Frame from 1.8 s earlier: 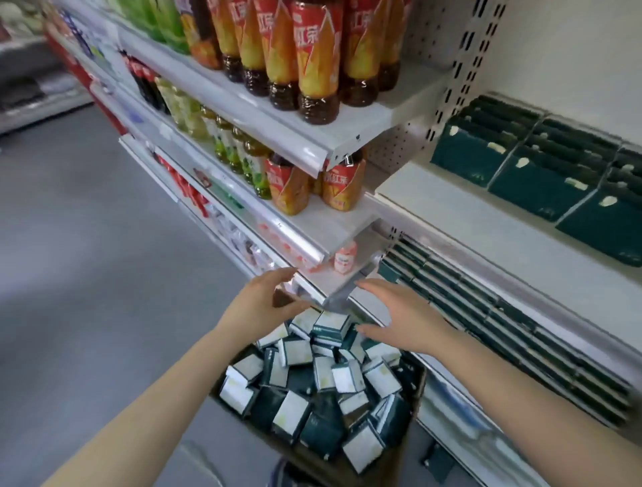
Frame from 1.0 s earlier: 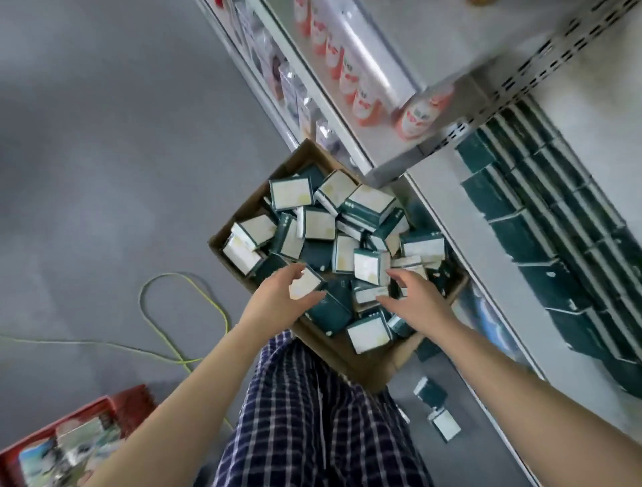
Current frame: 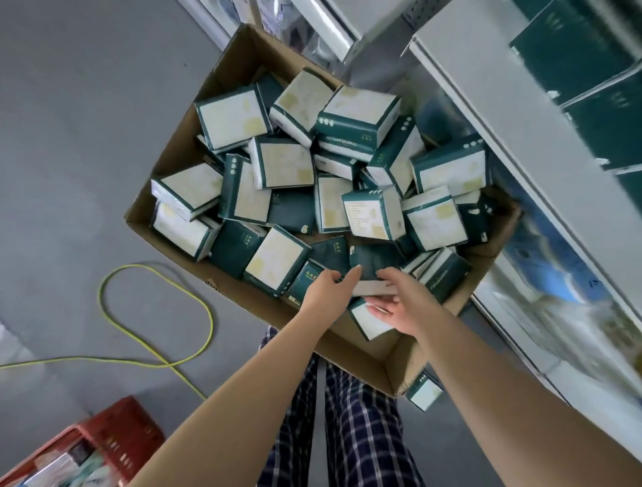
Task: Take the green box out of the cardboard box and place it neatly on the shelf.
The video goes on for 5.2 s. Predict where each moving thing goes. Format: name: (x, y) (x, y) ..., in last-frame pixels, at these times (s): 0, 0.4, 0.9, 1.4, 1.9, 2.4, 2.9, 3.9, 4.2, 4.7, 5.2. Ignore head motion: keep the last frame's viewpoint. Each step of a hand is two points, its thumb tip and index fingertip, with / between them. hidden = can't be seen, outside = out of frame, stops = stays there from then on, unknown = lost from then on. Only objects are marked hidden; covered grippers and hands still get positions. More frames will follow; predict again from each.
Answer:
small green and white box: (375, 271) (363, 262) (486, 150) hidden hidden hidden hidden hidden hidden hidden hidden
left hand: (360, 263)/(347, 278) (354, 276)/(328, 256) unknown
right hand: (373, 278)/(377, 278) (366, 297)/(360, 290) unknown

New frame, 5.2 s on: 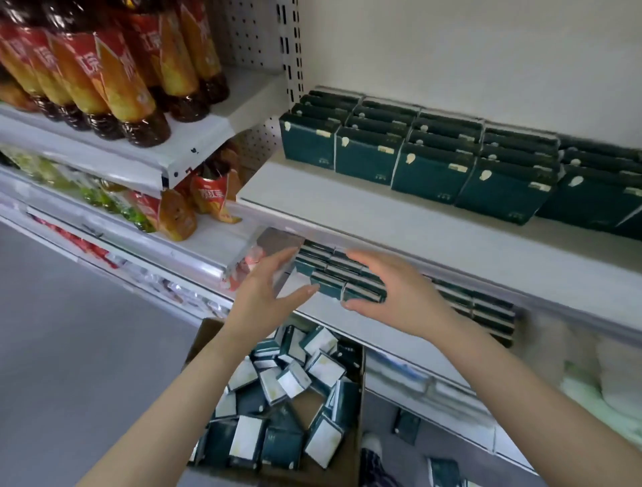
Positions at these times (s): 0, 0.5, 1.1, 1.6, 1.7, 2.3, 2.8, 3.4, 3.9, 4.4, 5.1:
small green and white box: (344, 402) (344, 402) (344, 402) (345, 404) (347, 402) (337, 413) (322, 392) (300, 353) (341, 305) (503, 235) (582, 228)
left hand: (315, 283)/(298, 249) (274, 372)/(259, 349) (333, 412)/(322, 401) (345, 404)/(335, 402) (346, 407)/(337, 405) (332, 416)/(325, 420) (304, 380)/(297, 373) (275, 353)/(274, 343) (309, 306)/(309, 287) (468, 236)/(450, 214) (535, 221)/(524, 209)
right hand: (342, 300)/(345, 248) (319, 380)/(329, 345) (337, 424)/(349, 417) (337, 420)/(349, 411) (336, 421)/(348, 412) (345, 425)/(340, 437) (330, 393)/(336, 399) (313, 359)/(323, 352) (365, 312)/(370, 297) (528, 247)/(535, 227) (602, 248)/(610, 231)

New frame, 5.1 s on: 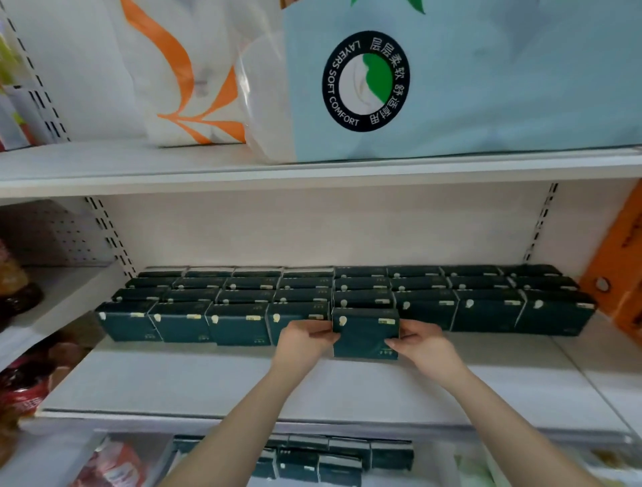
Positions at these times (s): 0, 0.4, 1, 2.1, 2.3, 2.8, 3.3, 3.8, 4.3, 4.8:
small green and white box: (365, 333) (364, 328) (360, 325) (353, 322) stops
left hand: (336, 335)/(330, 326) (335, 326)/(334, 334) (334, 325)/(326, 341) outside outside outside outside outside outside outside
right hand: (387, 345)/(383, 330) (385, 332)/(381, 330) (383, 328)/(390, 340) outside/(140, 469) outside outside outside outside outside outside

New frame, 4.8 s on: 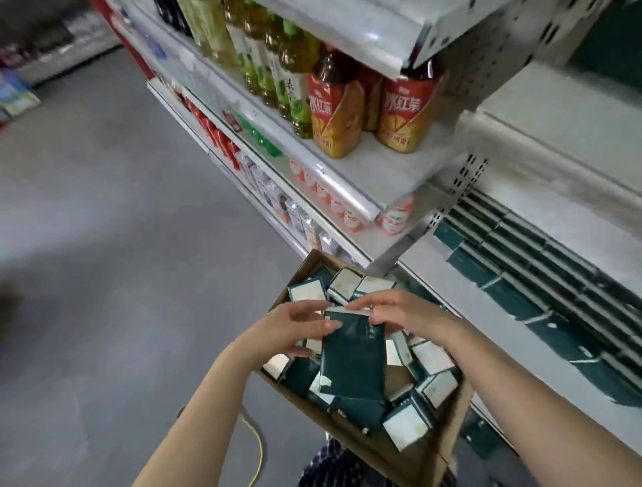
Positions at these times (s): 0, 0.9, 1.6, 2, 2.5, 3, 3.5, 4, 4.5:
small green and white box: (353, 354) outside hidden hidden outside outside hidden hidden hidden
left hand: (341, 324)/(335, 305) outside unknown
right hand: (368, 318)/(344, 310) outside unknown

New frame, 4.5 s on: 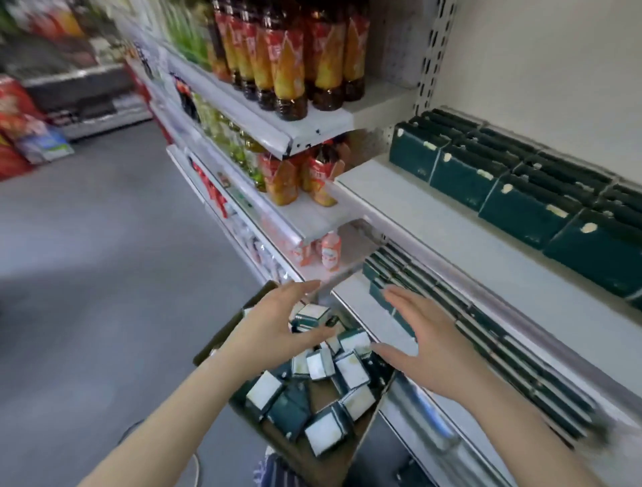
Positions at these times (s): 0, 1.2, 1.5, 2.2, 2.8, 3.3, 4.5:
small green and white box: (320, 363) (320, 363) (320, 363) (300, 365) (296, 332) (330, 306) outside
left hand: (335, 327)/(325, 276) (283, 350)/(274, 333) (306, 359)/(294, 353) (304, 366)/(294, 375) (285, 331)/(288, 330) (305, 292)/(311, 288) outside
right hand: (373, 342)/(381, 286) (307, 356)/(323, 338) (312, 361)/(326, 352) (321, 353)/(305, 362) (312, 330)/(313, 333) (354, 309)/(357, 302) outside

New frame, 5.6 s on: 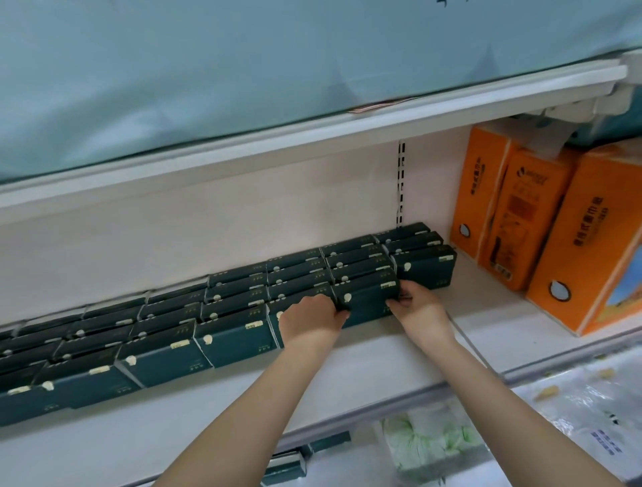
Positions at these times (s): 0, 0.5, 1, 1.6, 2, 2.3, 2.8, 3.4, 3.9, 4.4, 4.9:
small green and white box: (366, 297) (367, 301) (351, 321) hidden hidden hidden hidden hidden hidden hidden hidden
left hand: (344, 305)/(326, 321) (342, 317)/(323, 329) (207, 417)/(197, 352) outside outside outside outside outside outside outside outside
right hand: (389, 301)/(387, 290) (392, 309)/(399, 282) (238, 389)/(240, 320) outside outside outside outside outside outside outside outside

